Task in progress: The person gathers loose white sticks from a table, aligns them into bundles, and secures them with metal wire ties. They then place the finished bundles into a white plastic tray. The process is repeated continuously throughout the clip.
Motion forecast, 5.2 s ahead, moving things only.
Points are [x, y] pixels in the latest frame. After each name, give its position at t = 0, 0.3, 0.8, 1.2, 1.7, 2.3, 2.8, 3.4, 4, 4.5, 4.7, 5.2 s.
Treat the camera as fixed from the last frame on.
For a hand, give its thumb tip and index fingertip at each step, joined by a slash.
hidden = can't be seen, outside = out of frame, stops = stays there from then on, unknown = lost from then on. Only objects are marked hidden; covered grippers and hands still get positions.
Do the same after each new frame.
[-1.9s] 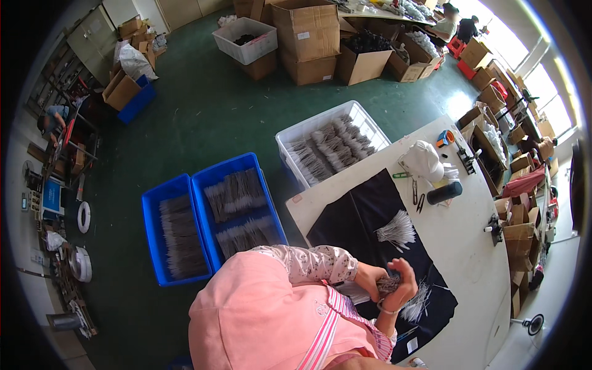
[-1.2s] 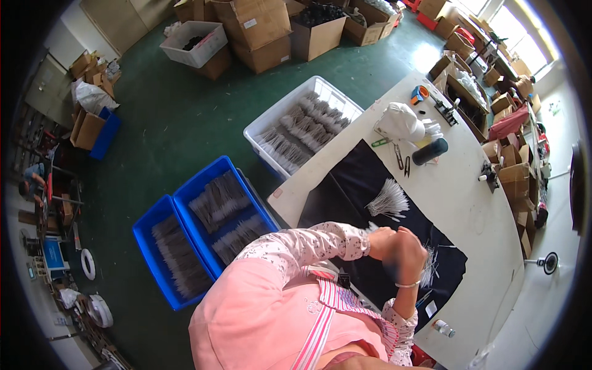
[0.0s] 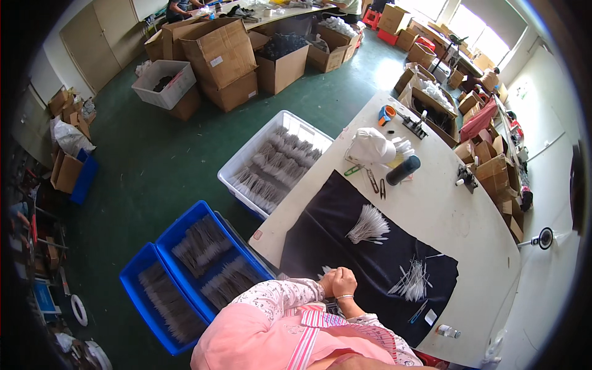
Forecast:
bundle of white wire brushes: [328, 276] [331, 274] [328, 280] [326, 278] [333, 279] [336, 279] [335, 279] [334, 277] [326, 275] [327, 295] [332, 304] [354, 299]
left hand: [349, 285]/[350, 279] [351, 285]/[352, 279] [349, 290]/[350, 284] [341, 278]/[344, 275] [334, 284]/[338, 281] [335, 287]/[341, 283] [335, 284]/[339, 282] [341, 274]/[342, 270] [335, 274]/[335, 272] [333, 300]/[336, 300] [327, 322]/[329, 325] [331, 319]/[351, 315]
right hand: [339, 269]/[339, 270] [342, 266]/[345, 267] [343, 273]/[344, 275] [337, 264]/[339, 269] [327, 335]/[324, 336] [311, 321]/[313, 323] [312, 309]/[316, 311] [321, 295]/[325, 293] [315, 319]/[320, 315] [320, 315]/[309, 314] [340, 302]/[323, 301] [360, 301]/[350, 294]

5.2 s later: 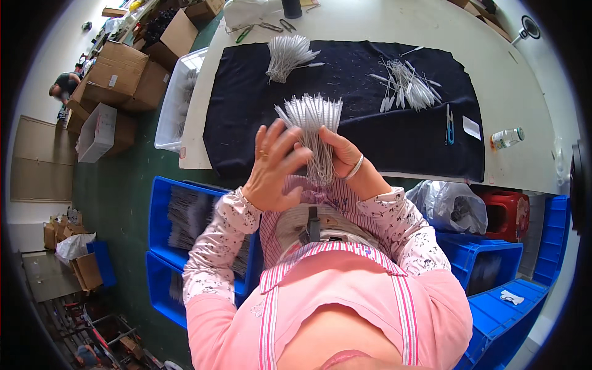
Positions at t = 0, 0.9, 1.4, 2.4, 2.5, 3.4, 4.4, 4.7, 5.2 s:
bundle of white wire brushes: [313, 131] [316, 132] [312, 136] [307, 141] [305, 142] [243, 112] stops
left hand: [301, 183]/[312, 148] [326, 161]/[328, 151] [329, 162]/[329, 150] [316, 170]/[316, 147] [314, 173]/[317, 149] [254, 132]/[231, 132] [251, 130]/[218, 131] stops
right hand: [323, 126]/[302, 128] [320, 139]/[319, 133] [323, 134]/[315, 140] [314, 143]/[312, 138] [313, 145]/[312, 141] [367, 136]/[367, 129] [400, 88]/[409, 65] [403, 82]/[410, 78] [411, 73]/[413, 71]

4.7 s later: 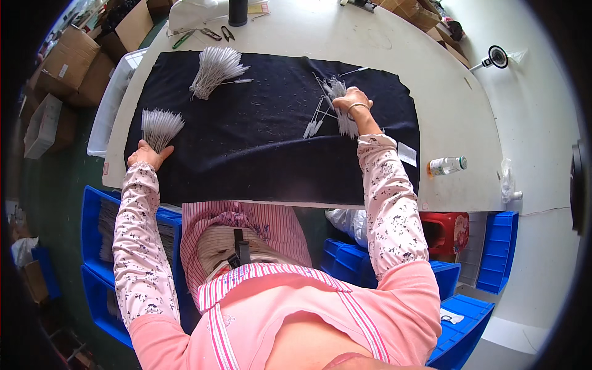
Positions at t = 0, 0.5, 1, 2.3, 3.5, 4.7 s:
bundle of white wire brushes: [160, 130] [161, 132] [160, 130] [151, 140] stops
second bunch of white wire brushes: [345, 107] [356, 106] [354, 95] [215, 114] [201, 137] [216, 136]
left hand: [172, 148]/[141, 146] [172, 148]/[141, 147] [174, 141]/[138, 138] [202, 91]/[205, 95] [214, 129]/[207, 116] [228, 131]/[224, 122]
right hand: [337, 104]/[346, 99] [348, 95]/[351, 93] [344, 78]/[349, 77] [265, 106]/[261, 111] [248, 111]/[249, 109] [186, 64]/[191, 58]

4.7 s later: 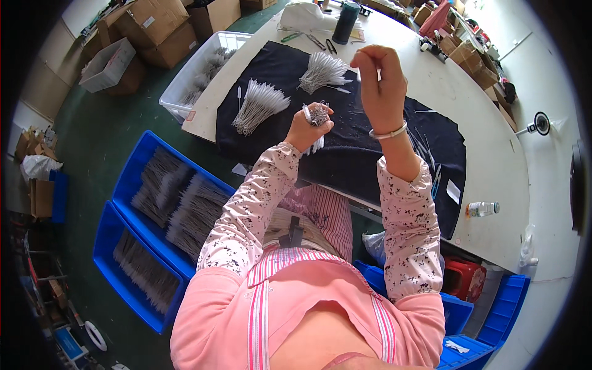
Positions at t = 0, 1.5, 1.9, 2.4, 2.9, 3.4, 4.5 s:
second bunch of white wire brushes: [316, 125] [315, 121] [316, 124] [325, 132] [331, 142] hidden [321, 126]
left hand: [332, 124]/[329, 115] [327, 113]/[326, 110] [333, 128]/[333, 121] [336, 125]/[333, 119] [338, 130]/[336, 123] [331, 118]/[330, 115] [298, 129]/[298, 106]
right hand: [356, 58]/[361, 56] [344, 116]/[345, 118] [306, 108]/[310, 103] [309, 113]/[311, 99] [318, 99]/[320, 94] [306, 105]/[311, 94] [327, 106]/[341, 116]

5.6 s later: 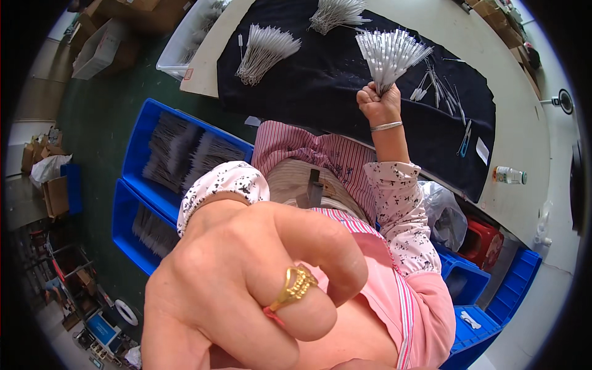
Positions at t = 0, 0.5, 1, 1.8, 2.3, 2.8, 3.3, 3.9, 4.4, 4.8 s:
second bunch of white wire brushes: [387, 61] [373, 62] [332, 68] [342, 83] [346, 86] [292, 55] [260, 49] stops
left hand: outside [349, 119]/[334, 99] [349, 96]/[350, 92] [346, 110]/[351, 111] [341, 106]/[352, 115] [312, 79]/[305, 78] [268, 69]/[231, 54] [265, 73]/[229, 43] [267, 88]/[232, 58] [272, 79]/[248, 50]
right hand: [383, 73]/[382, 77] [365, 80]/[363, 87] [353, 93]/[343, 93] [346, 92]/[341, 87] [343, 101]/[338, 96] [375, 119]/[369, 107] [364, 130]/[359, 124] [423, 97]/[420, 97] [454, 101]/[454, 100] [435, 87]/[442, 87]

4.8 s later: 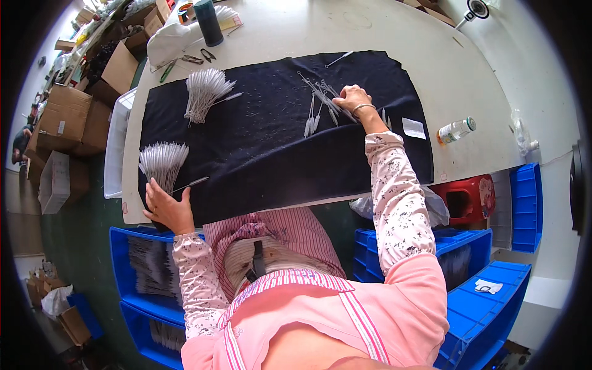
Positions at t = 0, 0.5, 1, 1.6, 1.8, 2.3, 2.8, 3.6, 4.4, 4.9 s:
small bunch of white wire brushes: [325, 104] [317, 111] [313, 88] [261, 145] [266, 147] [273, 150] [250, 146] [239, 187] [203, 215] [222, 223]
single white wire brush: [339, 58] [339, 58] [339, 58] [339, 58] [339, 58] [339, 58] [348, 57] [279, 155] hidden hidden
left hand: [184, 187]/[151, 177] [187, 174]/[154, 172] [203, 165]/[187, 159] [281, 131]/[282, 127] [284, 136]/[286, 131] [287, 139]/[285, 136] [270, 131]/[273, 133] [226, 149]/[241, 137] [248, 161]/[247, 160] [289, 228]/[283, 226]
right hand: [335, 100]/[345, 94] [316, 107]/[331, 98] [309, 88]/[312, 88] [285, 132]/[277, 122] [293, 112]/[285, 88] [293, 80]/[289, 74] [339, 64]/[339, 65] [261, 139]/[257, 133] [233, 149]/[235, 149] [269, 191]/[257, 192]

